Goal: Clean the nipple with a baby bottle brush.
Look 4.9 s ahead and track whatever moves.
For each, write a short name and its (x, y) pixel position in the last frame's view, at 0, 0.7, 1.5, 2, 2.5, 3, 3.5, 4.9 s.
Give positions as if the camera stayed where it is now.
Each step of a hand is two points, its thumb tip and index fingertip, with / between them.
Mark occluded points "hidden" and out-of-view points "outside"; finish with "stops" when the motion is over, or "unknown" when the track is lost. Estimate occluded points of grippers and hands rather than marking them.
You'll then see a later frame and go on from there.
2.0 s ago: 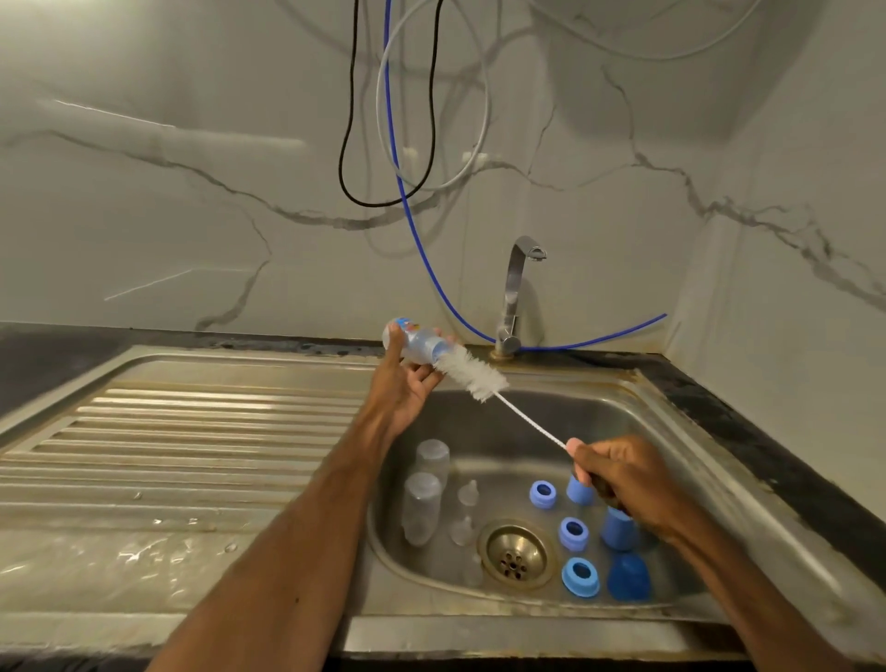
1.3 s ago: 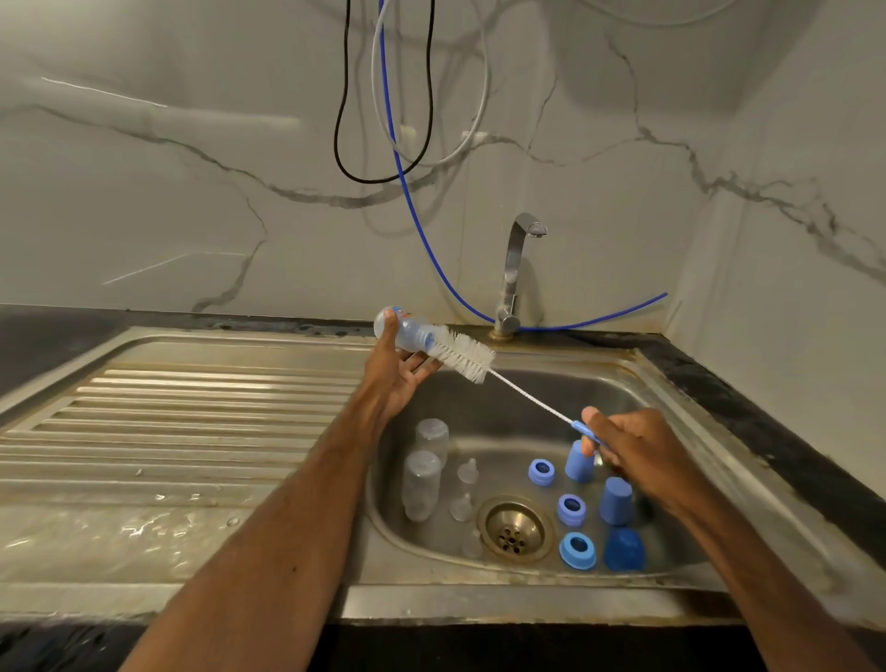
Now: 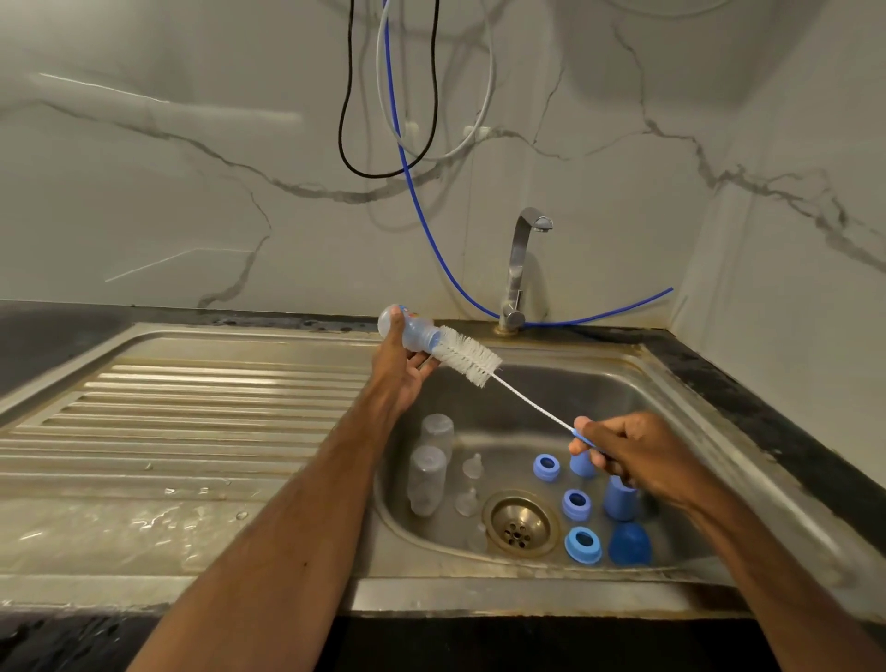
blue and white bottle brush: (493, 374) (495, 381) (488, 370) (494, 372) (489, 385) (497, 369) (494, 373) (506, 394)
clear baby bottle with colorful print: (411, 330) (409, 328) (407, 321) (414, 326) (391, 331) (406, 317) (410, 333) (333, 338)
left hand: (402, 311)/(418, 328) (396, 309)/(414, 324) (401, 310)/(409, 322) (411, 314)/(414, 324) (386, 313)/(390, 327) (401, 304)/(408, 313) (409, 315)/(415, 325) (334, 320)/(322, 346)
right hand: (578, 421)/(575, 454) (572, 420)/(578, 462) (564, 410)/(589, 468) (578, 406)/(609, 452) (566, 438)/(568, 449) (565, 416)/(581, 455) (568, 414)/(578, 440) (575, 430)/(621, 473)

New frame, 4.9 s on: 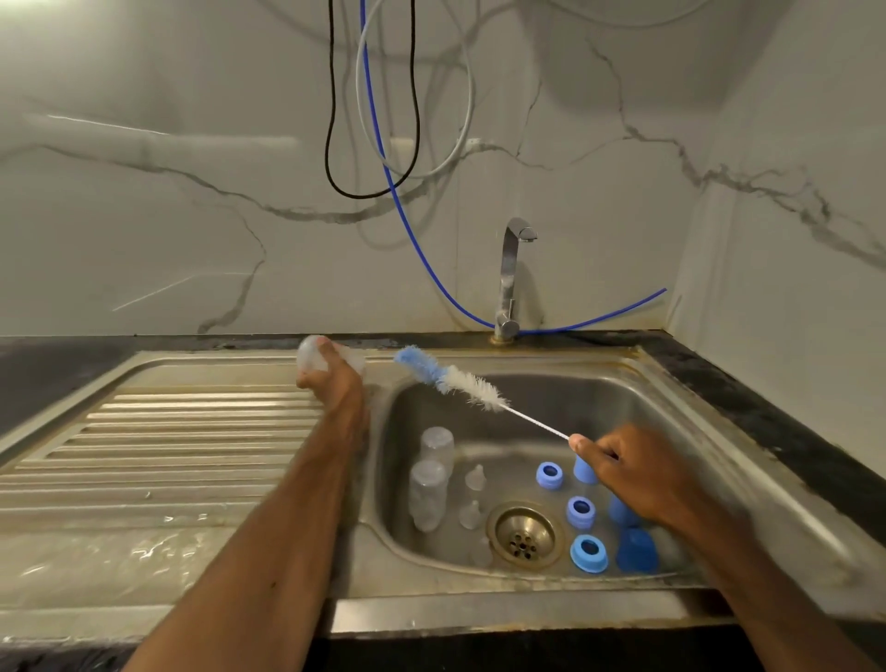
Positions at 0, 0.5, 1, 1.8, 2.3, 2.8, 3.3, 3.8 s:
blue and white bottle brush: (501, 405) (475, 355) (448, 363) (450, 359) (454, 355) (455, 381) (475, 340) (464, 366)
clear baby bottle with colorful print: (330, 358) (422, 354) (402, 347) (423, 352) (427, 352) (409, 358) (447, 346) (426, 352)
left hand: (329, 339)/(320, 366) (403, 335)/(431, 343) (397, 326)/(412, 331) (418, 337)/(409, 329) (419, 336)/(416, 331) (410, 338)/(400, 339) (440, 331)/(460, 335) (412, 334)/(435, 333)
right hand: (571, 438)/(620, 479) (537, 399)/(536, 434) (504, 414)/(506, 456) (494, 411)/(505, 453) (498, 411)/(513, 453) (505, 429)/(523, 469) (512, 403)/(524, 437) (510, 416)/(525, 455)

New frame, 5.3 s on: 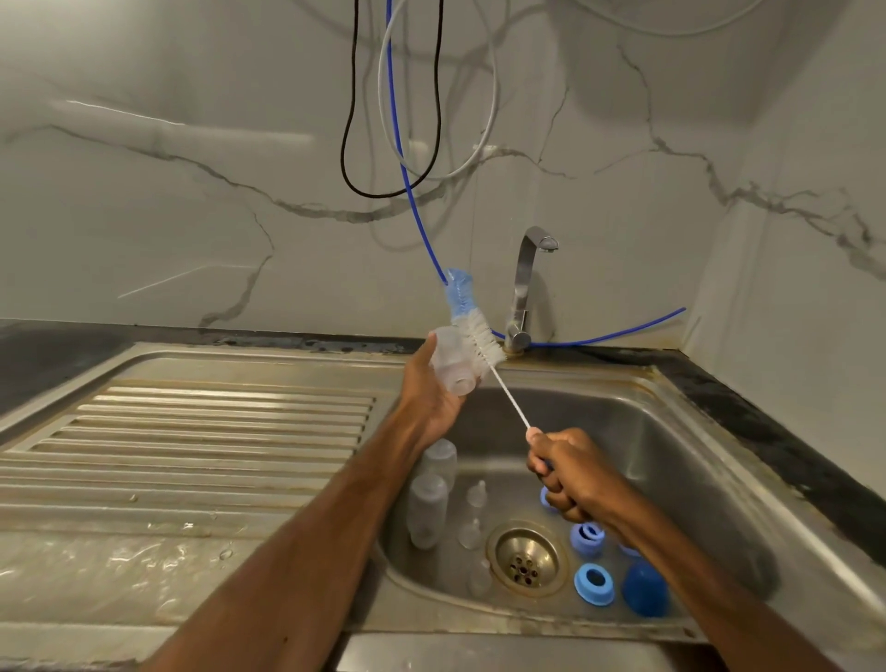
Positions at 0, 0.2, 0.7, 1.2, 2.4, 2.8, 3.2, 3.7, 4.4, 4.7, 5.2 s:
blue and white bottle brush: (493, 369) (478, 381) (485, 379) (499, 358) (489, 366) (499, 365) (497, 356) (475, 375) (497, 367) (495, 378) (492, 377)
clear baby bottle with colorful print: (451, 359) (435, 360) (431, 357) (464, 360) (440, 348) (451, 360) (472, 371) (455, 380) (465, 371) (457, 370) (464, 378)
left hand: (440, 337)/(467, 344) (436, 333)/(451, 335) (431, 337)/(439, 350) (458, 342)/(470, 351) (431, 330)/(452, 338) (478, 364)/(459, 340) (489, 389)/(468, 346) (476, 389)/(459, 351) (479, 387)/(462, 349) (471, 386)/(455, 353) (477, 394)/(459, 357)

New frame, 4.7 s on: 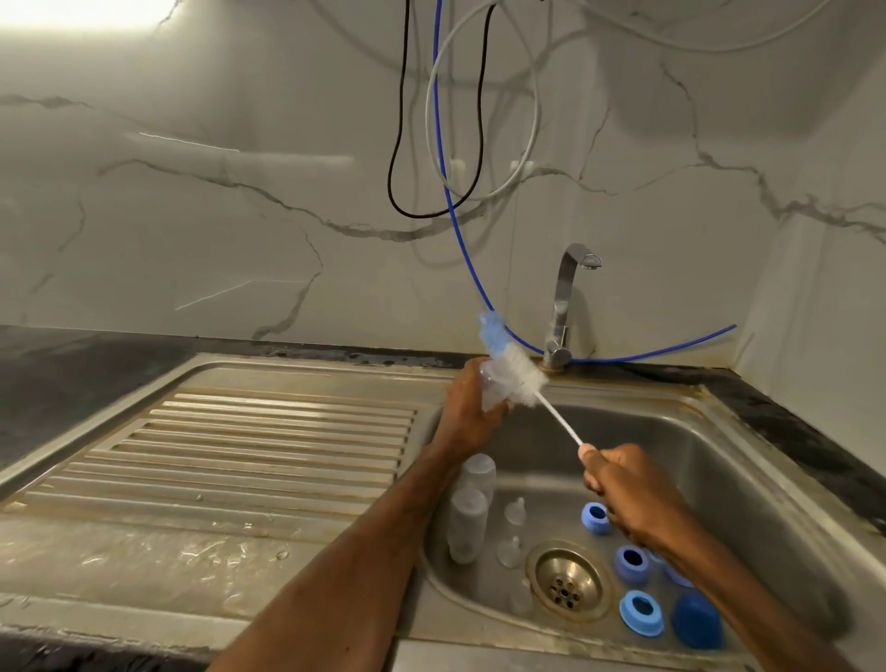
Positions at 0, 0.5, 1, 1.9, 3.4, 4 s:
blue and white bottle brush: (537, 394) (534, 393) (541, 377) (536, 391) (549, 363) (538, 372)
clear baby bottle with colorful print: (497, 385) (504, 393) (522, 393) (477, 380) (496, 365) (491, 379)
left hand: (511, 401)/(495, 368) (517, 409)/(499, 372) (538, 412)/(517, 370) (483, 353)/(482, 368) (520, 354)/(496, 371) (517, 363)/(499, 379)
right hand: (582, 444)/(594, 495) (579, 451)/(594, 502) (585, 438)/(595, 484) (582, 449)/(595, 499) (571, 429)/(573, 475) (568, 436)/(575, 482)

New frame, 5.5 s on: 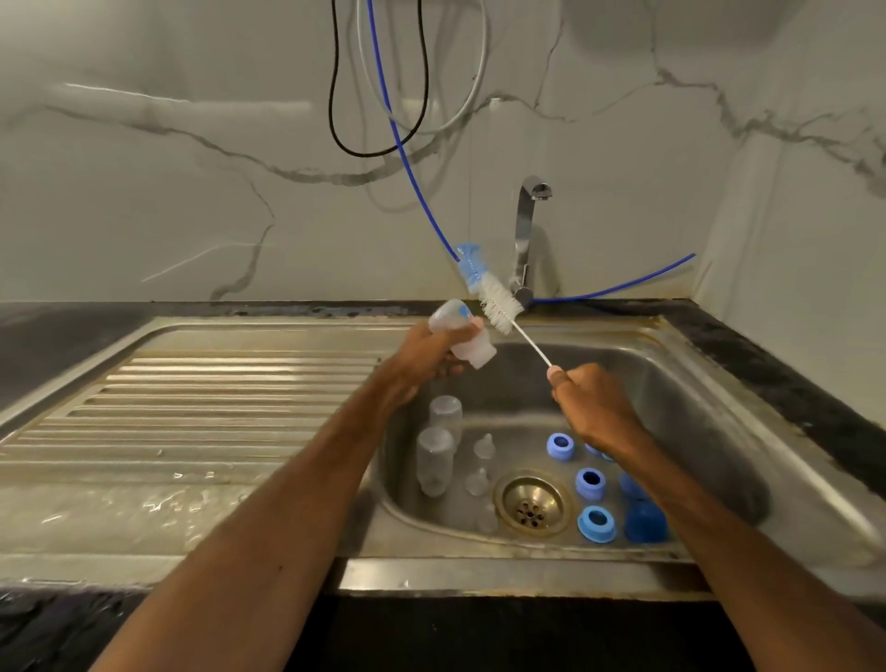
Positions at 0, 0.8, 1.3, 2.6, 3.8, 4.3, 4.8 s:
blue and white bottle brush: (512, 321) (513, 319) (506, 324) (510, 319) (496, 343) (510, 369) (518, 362)
clear baby bottle with colorful print: (462, 334) (464, 484) (457, 495) (436, 494) stops
clear silicone bottle nipple: (486, 518) (486, 518) (486, 518) hidden (431, 333) (394, 319) (399, 308)
left hand: (479, 326)/(468, 333) (450, 506)/(477, 464) (442, 515)/(475, 478) (487, 516)/(519, 497) (441, 332)/(447, 333) (392, 314)/(399, 314) (401, 303)/(412, 304)
right hand: (551, 363)/(557, 405) (557, 363)/(568, 403) (549, 364)/(564, 407) (551, 361)/(570, 402) (552, 386)/(550, 411) (573, 400)/(595, 435) (578, 399)/(603, 438)

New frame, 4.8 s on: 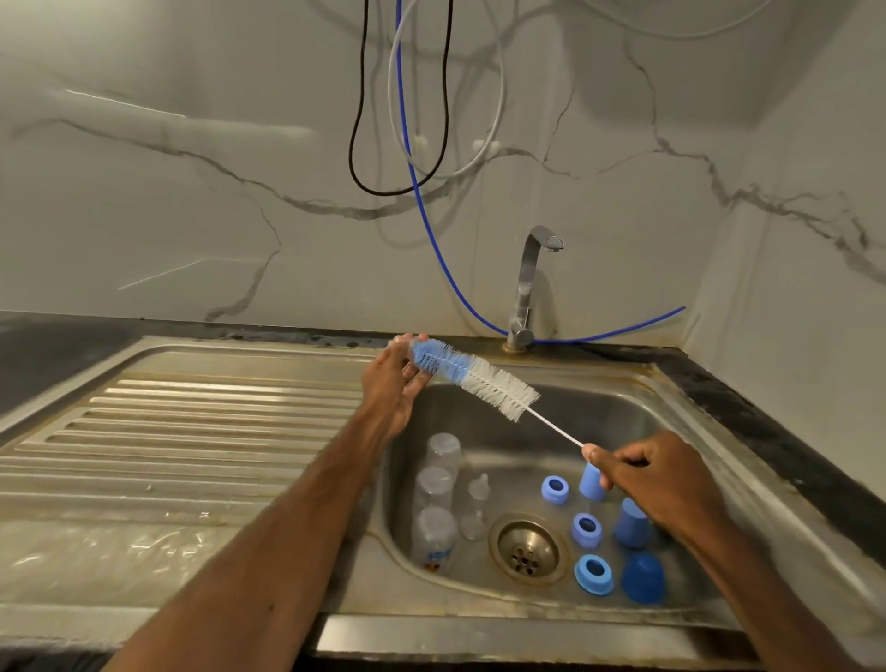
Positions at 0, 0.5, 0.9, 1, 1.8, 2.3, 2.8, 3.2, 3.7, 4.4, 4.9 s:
blue and white bottle brush: (526, 407) (516, 425) (496, 414) (491, 413) (496, 408) (492, 421) (483, 411) (484, 399) stops
clear silicone bottle nipple: (406, 345) (405, 353) (384, 347) (384, 347) (383, 348) (387, 340) (390, 345) (376, 344) stops
left hand: (408, 340)/(418, 341) (410, 348)/(420, 351) (391, 342)/(400, 346) (385, 339)/(396, 343) (380, 340)/(394, 342) (387, 335)/(402, 339) (389, 341)/(401, 344) (378, 345)/(406, 345) (370, 337)/(390, 339) stops
right hand: (586, 449)/(610, 490) (572, 451)/(600, 510) (576, 448)/(587, 474) (578, 441)/(587, 474) (580, 444)/(590, 474) (575, 462)/(584, 507) (561, 452)/(577, 495) (571, 445)/(570, 469) (574, 445)/(568, 477) (569, 462)/(571, 468) (570, 454)/(570, 475)

